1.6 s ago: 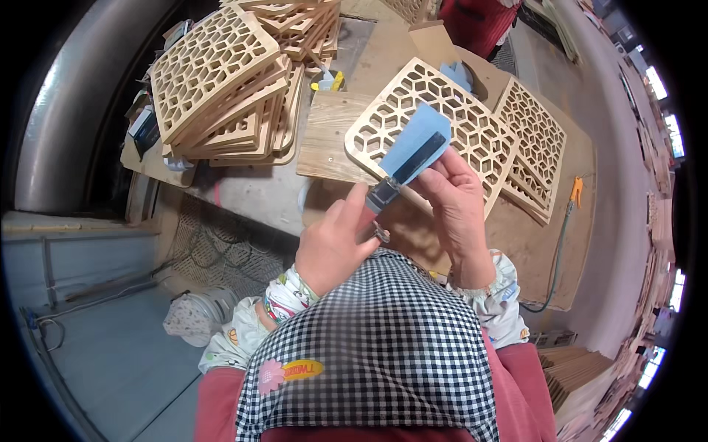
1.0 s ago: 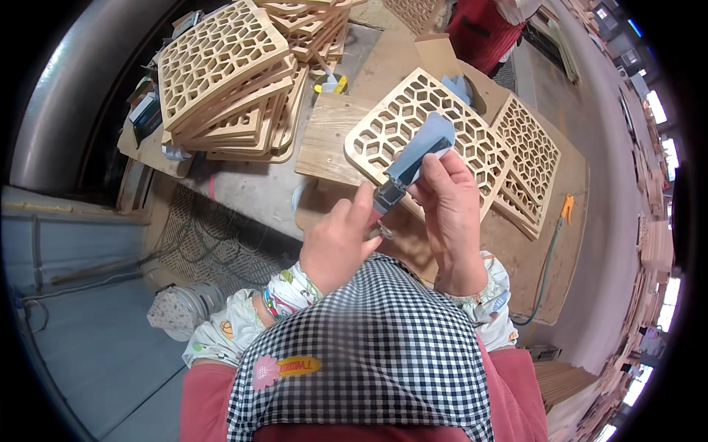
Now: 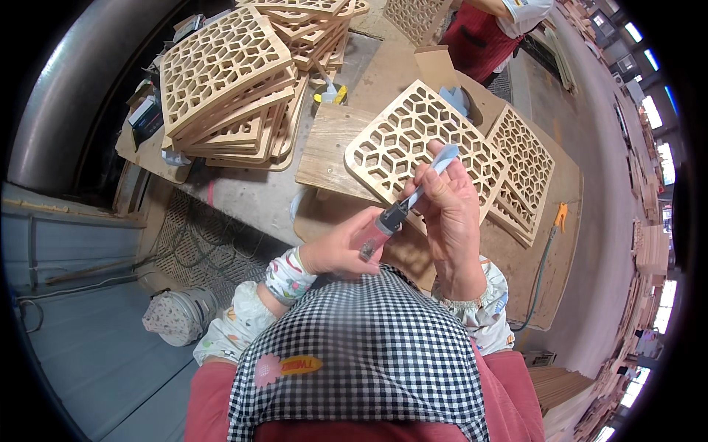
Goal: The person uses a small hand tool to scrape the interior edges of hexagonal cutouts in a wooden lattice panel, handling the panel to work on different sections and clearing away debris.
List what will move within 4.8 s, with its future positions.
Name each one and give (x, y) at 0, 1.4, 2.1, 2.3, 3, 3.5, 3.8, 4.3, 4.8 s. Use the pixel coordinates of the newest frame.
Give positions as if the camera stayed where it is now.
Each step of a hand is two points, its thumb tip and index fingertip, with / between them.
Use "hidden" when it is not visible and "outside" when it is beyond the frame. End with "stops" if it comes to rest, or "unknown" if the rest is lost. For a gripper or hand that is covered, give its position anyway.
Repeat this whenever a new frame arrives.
red and black pneumatic sanding tool: (374, 235) (378, 230) (375, 220) (388, 211) (412, 162) (411, 170) (410, 165) (411, 161) (412, 159)
blue sandpaper piece: (435, 170) (428, 177) (438, 164) (442, 157) (460, 123) (456, 134) (454, 133) stops
small white glue bottle: (330, 95) (330, 95) (330, 95) (330, 95) (330, 95) (324, 101) (320, 99) (371, 63) (435, 120)
left hand: (381, 271)/(397, 220) (380, 253)/(371, 207) (376, 242)/(369, 203) (377, 218)/(375, 219) (399, 120)/(393, 119) (325, 106)/(321, 101) (321, 109)/(315, 102) (371, 54)/(370, 48) (448, 118)/(443, 123)
right hand: (428, 166)/(430, 146) (426, 174)/(424, 161) (432, 160)/(434, 151) (443, 156)/(438, 152) (464, 122)/(459, 123) (459, 132)/(455, 133) (457, 132)/(452, 133) (456, 128)/(451, 129) (454, 126)/(451, 121)

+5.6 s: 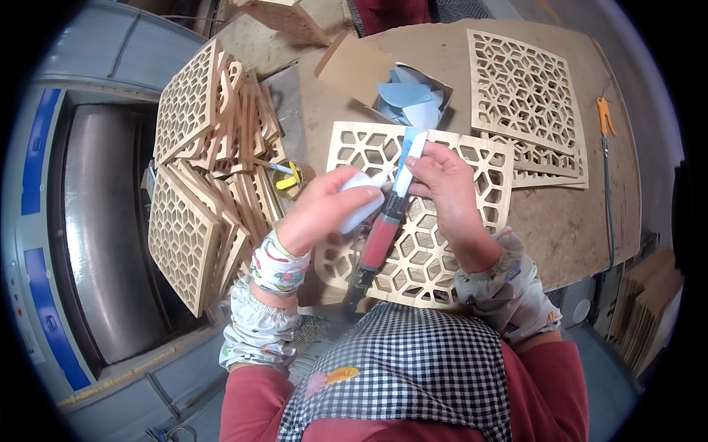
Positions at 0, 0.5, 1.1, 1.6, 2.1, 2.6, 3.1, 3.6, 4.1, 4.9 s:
wooden lattice panel: (416, 212) (416, 212) (416, 212) (416, 212) (416, 212) (416, 212) (416, 212) (416, 212) (403, 206) (310, 386)
red and black pneumatic sanding tool: (378, 242) (385, 241) (371, 258) (372, 373) (364, 406) (354, 415) (378, 423) (409, 397) (342, 363) (361, 380)
blue sandpaper piece: (409, 159) (415, 159) (411, 172) (404, 342) outside outside outside (407, 426) (313, 320) (341, 336)
small white glue bottle: (358, 199) (280, 175) (283, 183) (283, 183) (283, 183) (283, 183) (283, 183) (283, 183) (283, 183) hidden
left hand: (371, 190)/(373, 189) (283, 176)/(277, 170) (386, 277)/(342, 240) (404, 375)/(391, 312) (355, 429)/(399, 377) (349, 439)/(382, 394) (369, 440)/(405, 404) (414, 413)/(429, 365) (343, 364)/(351, 355) (366, 383)/(363, 363)
right hand: (409, 159)/(406, 149) (418, 156)/(411, 150) (415, 171)/(406, 160) (404, 370)/(394, 317) outside outside outside/(342, 438) (436, 424)/(410, 424) (433, 151)/(449, 119) (425, 372)/(459, 401)

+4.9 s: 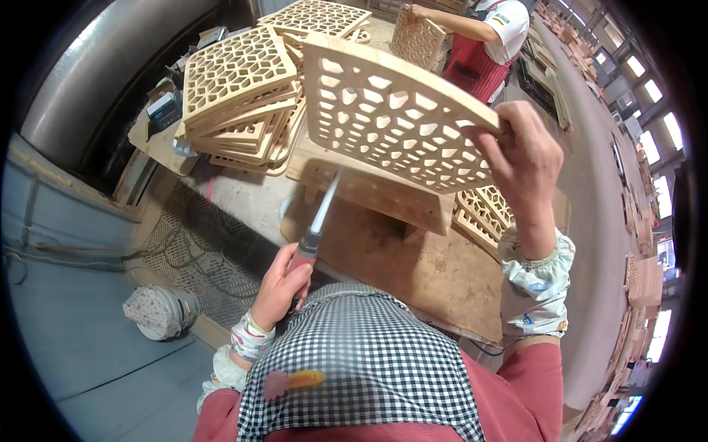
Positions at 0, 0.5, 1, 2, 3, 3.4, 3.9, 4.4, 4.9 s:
wooden lattice panel: (400, 124) (374, 150) (374, 148) (379, 148) (384, 155) stops
red and black pneumatic sanding tool: (299, 265) (331, 242) (330, 242) (350, 235) (374, 229) (360, 253) (379, 239) (372, 249) (356, 257)
blue sandpaper piece: (325, 202) (370, 186) (366, 185) (384, 182) (404, 184) (396, 204) (413, 184) (411, 190) (396, 205)
left hand: (307, 266)/(311, 251) (337, 244)/(343, 242) (334, 241)/(340, 251) (355, 234)/(356, 251) (384, 224)/(381, 241) (366, 252)/(366, 267) (385, 216)/(391, 243) (378, 237)/(384, 258) (363, 253)/(362, 269)
right hand: (481, 129)/(502, 126) (448, 144)/(482, 160) (447, 143)/(480, 159) (446, 134)/(478, 153) (444, 138)/(476, 160) (450, 133)/(482, 155) (449, 143)/(481, 164) (448, 149)/(482, 169) (456, 145)/(487, 166)

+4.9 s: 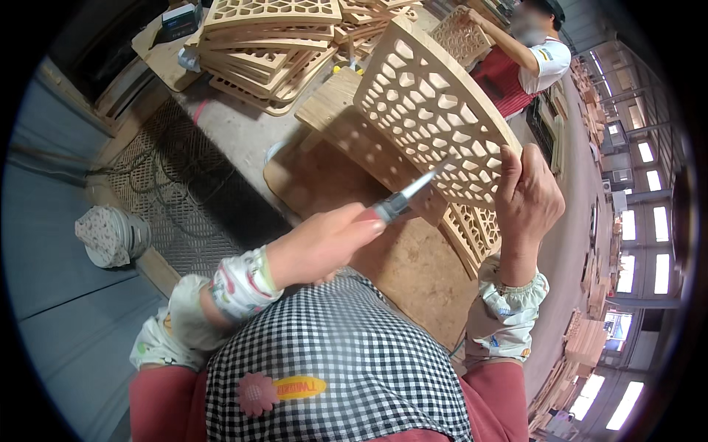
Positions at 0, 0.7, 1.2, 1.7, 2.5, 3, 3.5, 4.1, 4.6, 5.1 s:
wooden lattice panel: (434, 122) (434, 124) (434, 124) (433, 124) (442, 133) (443, 132) (441, 134) (437, 138) (440, 133) (445, 129)
red and black pneumatic sanding tool: (363, 223) (389, 191) (371, 205) (375, 216) (327, 174) (324, 198) (349, 164) (328, 174) (321, 205) (324, 183)
blue sandpaper piece: (424, 180) (438, 144) (441, 142) (447, 152) (371, 119) (374, 146) (388, 123) (383, 112) (391, 155) (361, 148)
left hand: (374, 221)/(364, 238) (405, 171)/(396, 203) (379, 192)/(383, 221) (390, 195)/(395, 224) (331, 168)/(334, 190) (333, 192)/(331, 210) (361, 158)/(353, 180) (335, 165)/(338, 188) (329, 202)/(326, 221) (333, 177)/(325, 199)
right hand: (505, 144)/(522, 175) (506, 155)/(523, 180) (503, 157)/(522, 183) (501, 158)/(517, 182) (521, 158)/(531, 183) (524, 152)/(533, 178) (523, 154)/(533, 182) (513, 167)/(529, 193) (518, 160)/(531, 185) (526, 147)/(536, 174)

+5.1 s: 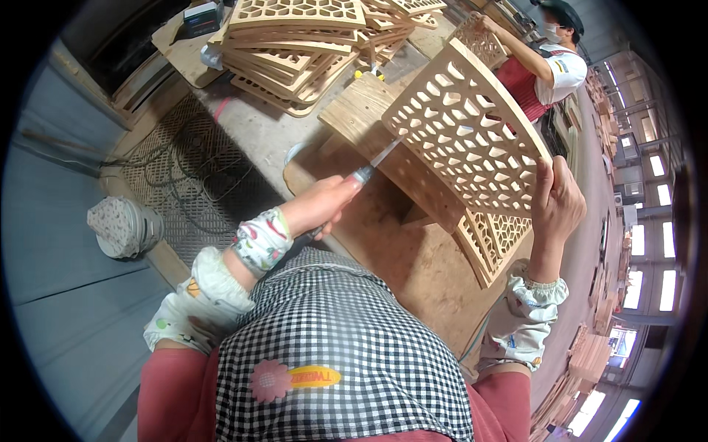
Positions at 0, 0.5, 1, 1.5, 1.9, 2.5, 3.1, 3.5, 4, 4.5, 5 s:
wooden lattice panel: (467, 137) (468, 137) (467, 135) (465, 133) (465, 134) (464, 135) (474, 136) (474, 138) (483, 138) (491, 141) (498, 117)
red and black pneumatic sanding tool: (347, 186) (353, 181) (353, 161) (348, 170) (351, 164) (354, 160) (386, 201) (403, 191) (397, 215) (351, 220) (300, 226)
blue sandpaper piece: (385, 152) (391, 146) (387, 129) (388, 132) (387, 133) (386, 133) (436, 172) (442, 166) (441, 191) (404, 188) (343, 182)
left hand: (357, 180)/(347, 201) (363, 173)/(352, 193) (369, 152)/(359, 162) (358, 151)/(355, 179) (360, 160)/(349, 179) (366, 158)/(353, 169) (392, 200)/(383, 216) (413, 190)/(398, 201) (406, 216)/(391, 226) (365, 218)/(358, 225) (309, 226)/(307, 230)
right hand: (544, 156)/(552, 183) (544, 154)/(554, 181) (545, 154)/(554, 179) (544, 151)/(554, 179) (544, 154)/(553, 180) (538, 159)/(550, 186) (530, 153)/(545, 184) (528, 151)/(542, 184) (530, 141)/(541, 174) (546, 173)/(574, 173) (528, 183)/(536, 170)

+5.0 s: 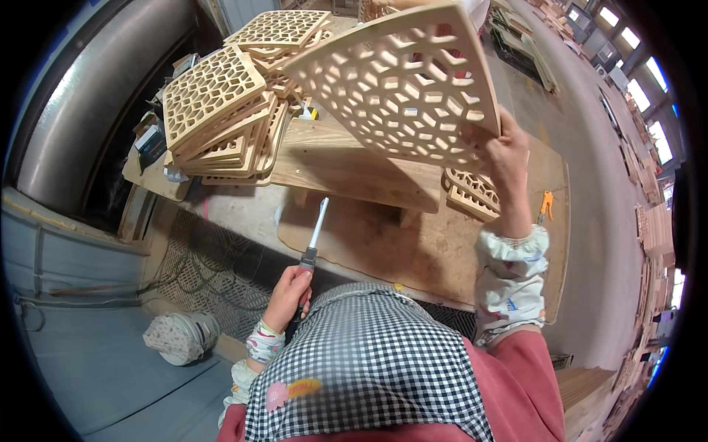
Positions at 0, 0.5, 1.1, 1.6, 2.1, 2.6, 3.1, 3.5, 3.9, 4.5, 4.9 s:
wooden lattice panel: (400, 91) (360, 126) (356, 125) (349, 133) (351, 124) (350, 127) (367, 119) (375, 121) (373, 123) (379, 121) (389, 139)
red and black pneumatic sanding tool: (302, 276) (304, 272) (334, 223) (340, 211) (337, 226) (350, 205) (344, 229) (312, 244) (320, 214) (316, 243) (305, 273)
blue sandpaper piece: (319, 223) (325, 214) (358, 165) (360, 161) (362, 168) (371, 154) (373, 174) (333, 179) (333, 161) (336, 179) (324, 215)
left hand: (307, 273)/(311, 276) (313, 269)/(315, 269) (340, 222)/(340, 235) (346, 211)/(339, 211) (346, 222)/(346, 229) (354, 197)/(356, 220) (350, 223)/(353, 236) (318, 236)/(325, 249) (320, 206)/(330, 224) (319, 230)/(325, 243) (308, 263)/(313, 274)
right hand: (467, 128)/(468, 111) (416, 122)/(444, 103) (405, 120)/(447, 109) (395, 138)/(433, 118) (396, 121)/(438, 114) (397, 125)/(438, 115) (415, 111)/(452, 98) (423, 108)/(454, 93) (425, 115)/(460, 100) (428, 108)/(461, 95) (459, 156)/(456, 149)

